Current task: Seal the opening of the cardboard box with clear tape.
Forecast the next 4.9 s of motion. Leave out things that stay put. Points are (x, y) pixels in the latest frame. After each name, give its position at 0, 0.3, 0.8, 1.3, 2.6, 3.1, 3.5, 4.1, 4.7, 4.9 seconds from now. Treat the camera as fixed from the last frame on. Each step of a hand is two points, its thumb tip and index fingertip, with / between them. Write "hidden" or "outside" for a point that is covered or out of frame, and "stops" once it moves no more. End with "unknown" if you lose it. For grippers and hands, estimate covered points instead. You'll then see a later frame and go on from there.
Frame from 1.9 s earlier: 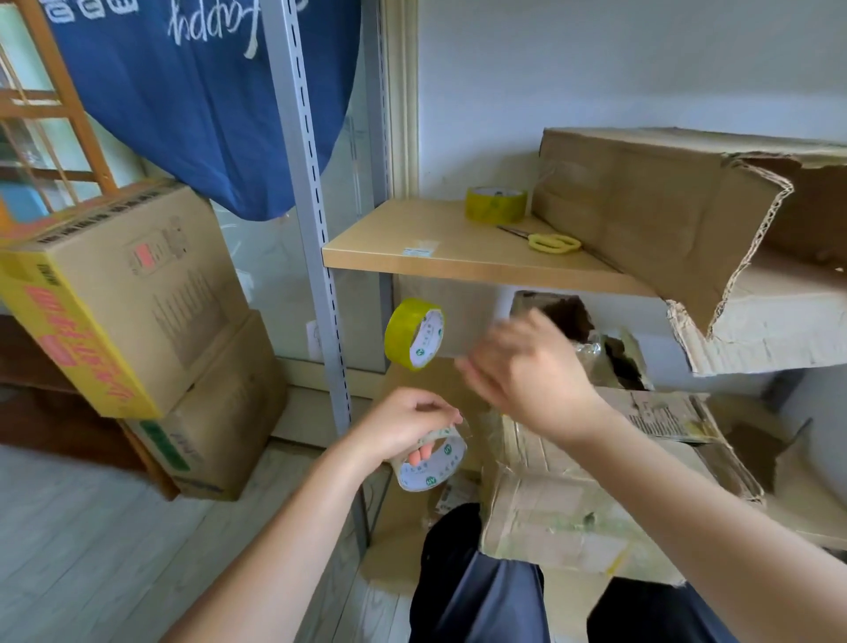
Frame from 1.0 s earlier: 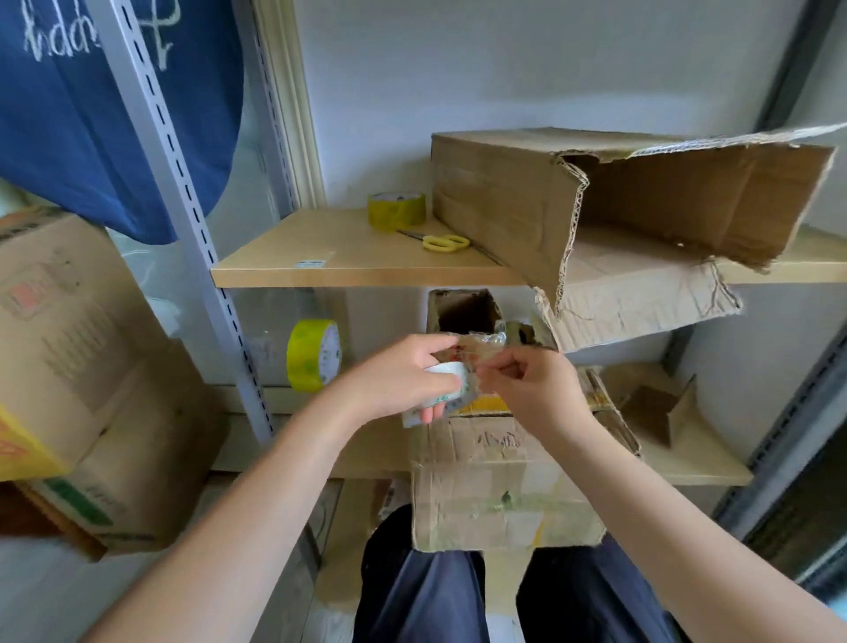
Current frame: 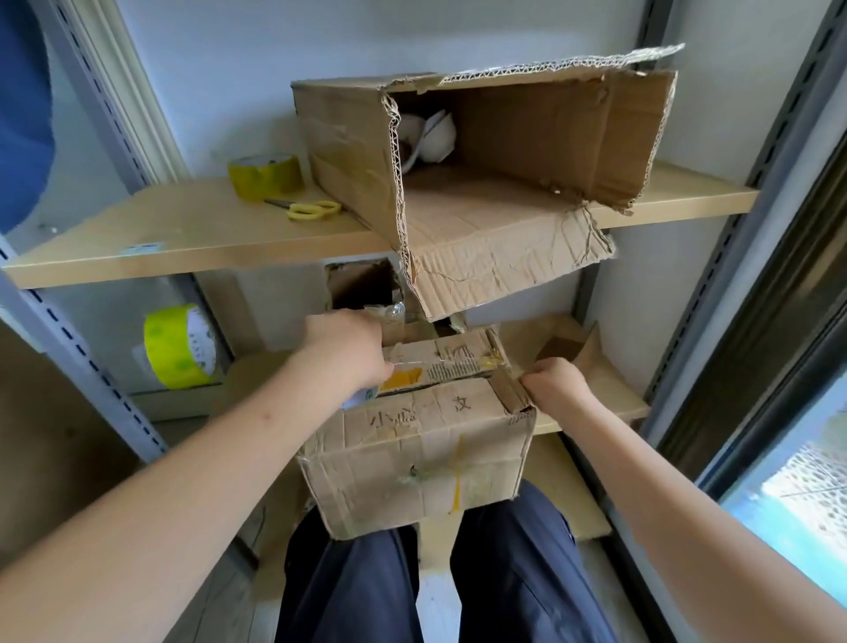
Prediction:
clear tape roll with white and green core: (360, 395) (365, 396) (319, 400) (246, 426) (262, 448) (256, 446) (250, 442) (227, 453) stops
yellow-handled scissors: (306, 208) (306, 208) (306, 208) (306, 208) (306, 208) (276, 209) (236, 297) (294, 396) (260, 489) (267, 478)
left hand: (394, 353)/(367, 341) (384, 362)/(365, 356) (378, 364)/(334, 388) (324, 386)/(254, 406) (288, 409)/(296, 408) (280, 413)/(291, 410) (270, 411)/(262, 431) (265, 419)/(273, 414) (257, 409)/(271, 420) (263, 408)/(270, 416)
right hand: (523, 385)/(521, 392) (517, 327)/(533, 310) (471, 366)/(492, 325) (470, 374)/(492, 329) (278, 352)/(285, 337) (305, 191)/(296, 199) (238, 314)/(264, 329) (276, 380)/(263, 423) (222, 449)/(242, 541) (241, 442)/(246, 517)

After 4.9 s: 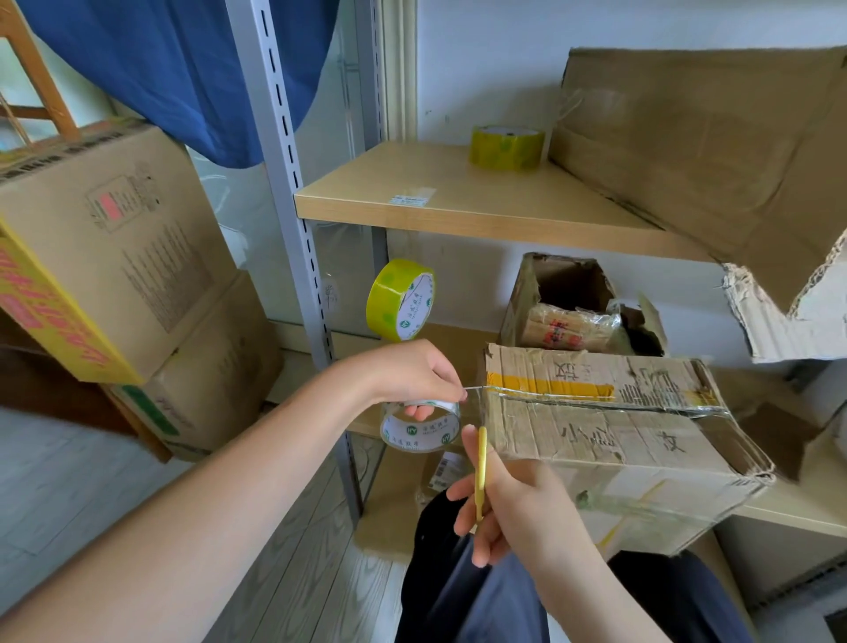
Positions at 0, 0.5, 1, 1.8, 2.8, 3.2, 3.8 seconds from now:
clear tape roll with white and green core: (420, 423) (398, 436) (413, 460) (468, 396) (625, 438) (613, 429) (628, 425)
yellow-handled scissors: (480, 467) (499, 526) (553, 198) (560, 187) stops
left hand: (465, 387)/(465, 397) (446, 398)/(443, 409) (479, 400)/(434, 426) (476, 339)/(500, 353) (669, 400)/(649, 378) (661, 405)/(640, 382) (706, 401)/(664, 415)
right hand: (466, 422)/(450, 498) (478, 504)/(467, 545) (554, 224)/(562, 258) (486, 319)/(510, 317) (728, 463)/(736, 485) (762, 417)/(775, 447) (724, 416)/(716, 471)

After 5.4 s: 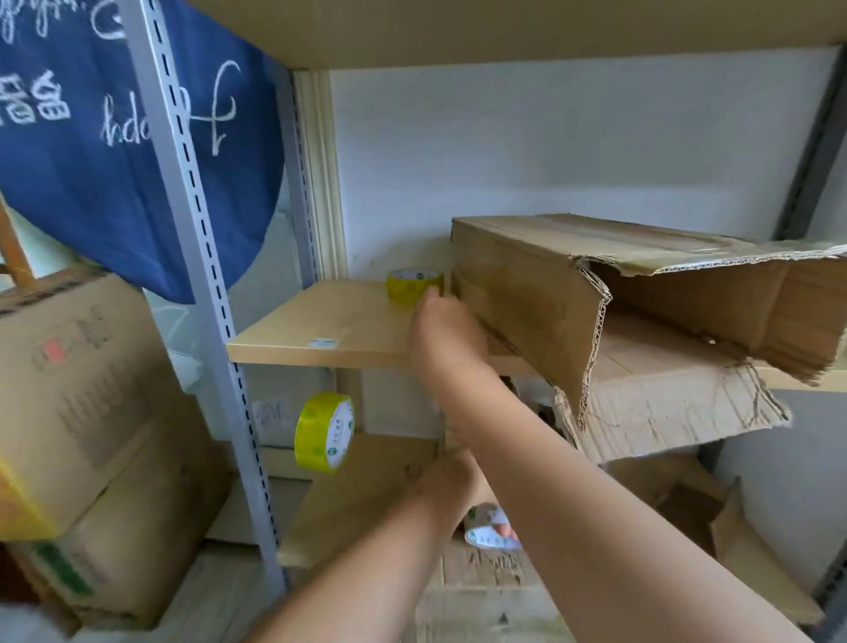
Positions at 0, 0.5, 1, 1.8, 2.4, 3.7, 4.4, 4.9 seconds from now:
clear tape roll with white and green core: hidden hidden (498, 515) (493, 513) (435, 495) (478, 494) (563, 530) (544, 554)
yellow-handled scissors: hidden (426, 332) outside (590, 593) outside (407, 332) stops

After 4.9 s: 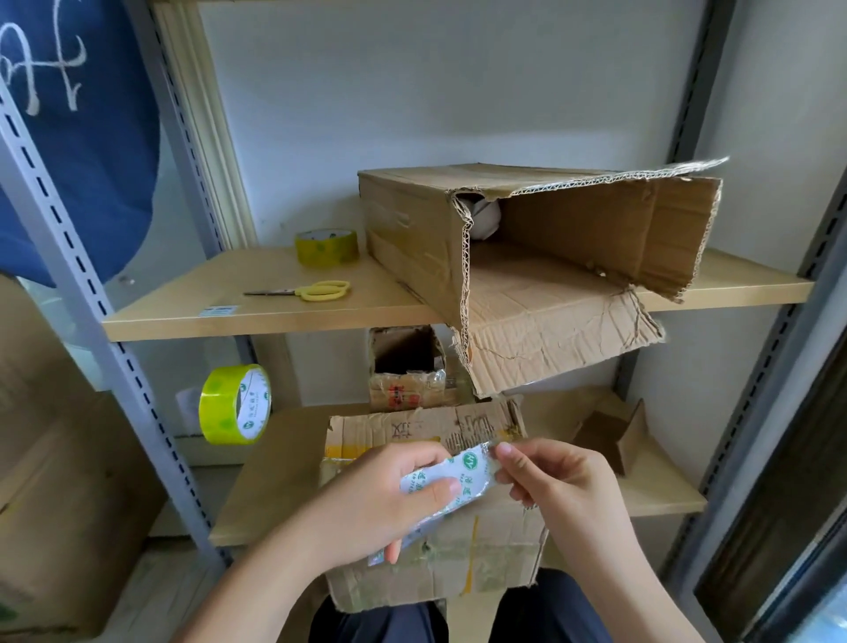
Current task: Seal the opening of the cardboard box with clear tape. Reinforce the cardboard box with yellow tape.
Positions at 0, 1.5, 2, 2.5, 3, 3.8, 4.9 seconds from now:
clear tape roll with white and green core: (447, 485) (356, 478) (309, 432) (261, 316) (238, 264) stops
yellow tape roll: (234, 404) (234, 404) (234, 404) (234, 404) (234, 404) (194, 413) (249, 519)
left hand: (460, 473)/(446, 494) (370, 491)/(355, 404) (310, 461)/(300, 372) (267, 332)/(279, 317) (229, 282)/(240, 257) (202, 352)/(205, 363) (312, 444)/(316, 460)
right hand: (497, 443)/(491, 459) (373, 427)/(377, 398) (325, 395)/(315, 424) (277, 322)/(253, 336) (284, 333)/(265, 333) (233, 309)/(214, 352) (354, 384)/(347, 382)

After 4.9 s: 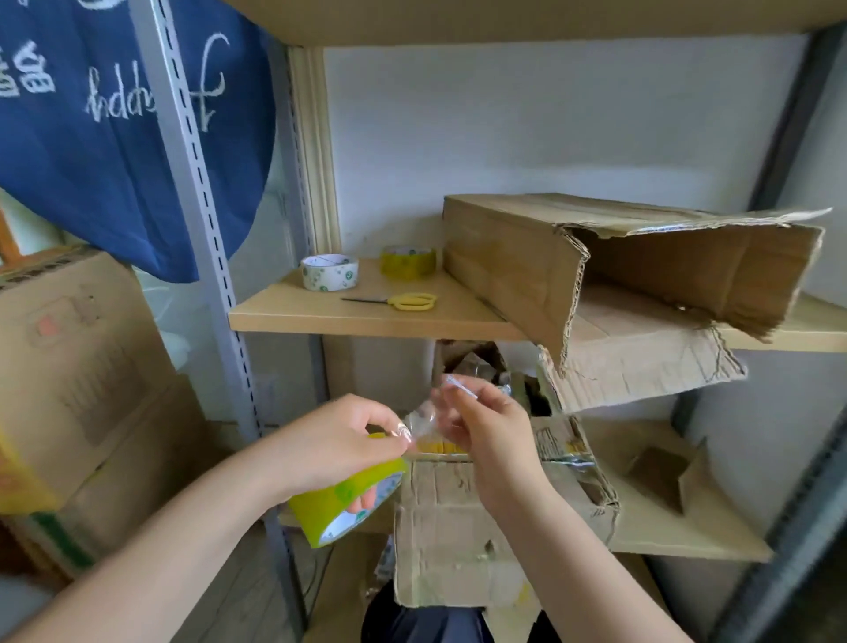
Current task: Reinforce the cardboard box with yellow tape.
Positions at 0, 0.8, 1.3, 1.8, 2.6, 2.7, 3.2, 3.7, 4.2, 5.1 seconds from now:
yellow tape roll: (348, 497) (365, 437) (373, 411) (365, 414) (380, 439) (379, 446) (377, 457) stops
left hand: (412, 437)/(413, 451) (398, 403)/(358, 427) (389, 387)/(362, 405) (392, 403)/(351, 414) (414, 420)/(370, 435) (411, 425)/(369, 443) (409, 428)/(374, 449) (389, 423)/(389, 425) (390, 425)/(391, 438) (388, 433)/(382, 455)
right hand: (445, 388)/(437, 386) (492, 412)/(480, 429) (497, 381)/(488, 390) (577, 418)/(581, 425) (603, 438)/(606, 463) (582, 446)/(581, 463) (475, 457)/(514, 418) (383, 469)/(403, 424) (425, 446)/(415, 446) (370, 532)/(394, 516)

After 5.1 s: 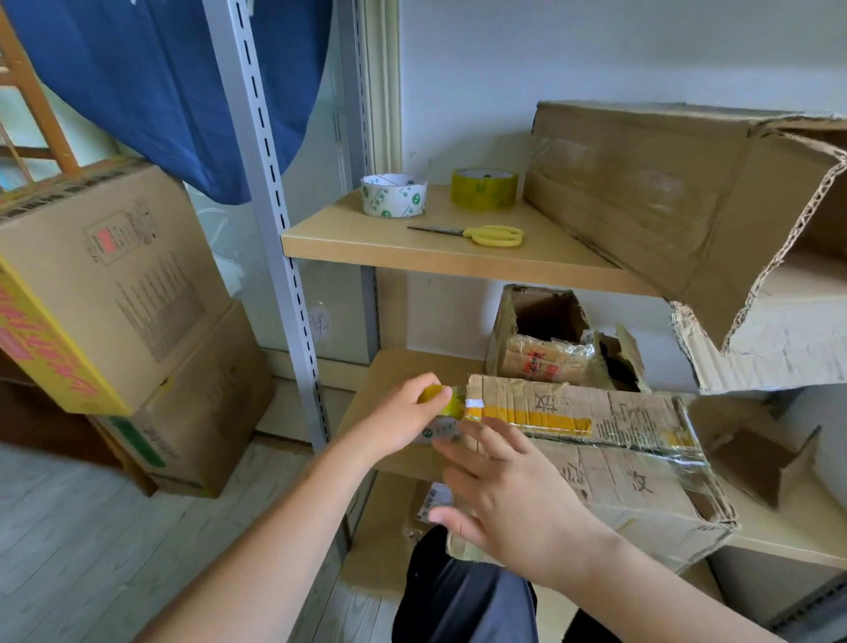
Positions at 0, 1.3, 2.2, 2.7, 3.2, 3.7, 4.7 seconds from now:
yellow-handled scissors: (479, 235) (469, 421) (458, 437) (444, 422) (443, 429) (443, 438) (490, 238)
yellow tape roll: (439, 412) (399, 426) (393, 418) (397, 422) (393, 424) (385, 432) (383, 471)
left hand: (451, 386)/(442, 408) (444, 401)/(435, 407) (432, 387)/(438, 396) (437, 396)/(430, 400) (429, 397)/(427, 407) (424, 405)/(419, 416) (434, 419)/(407, 451)
right hand: (433, 495)/(457, 478) (453, 407)/(447, 461) (436, 405)/(440, 494) (421, 393)/(421, 469) (428, 404)/(423, 471) (423, 419)/(428, 476) (424, 291)/(440, 310)

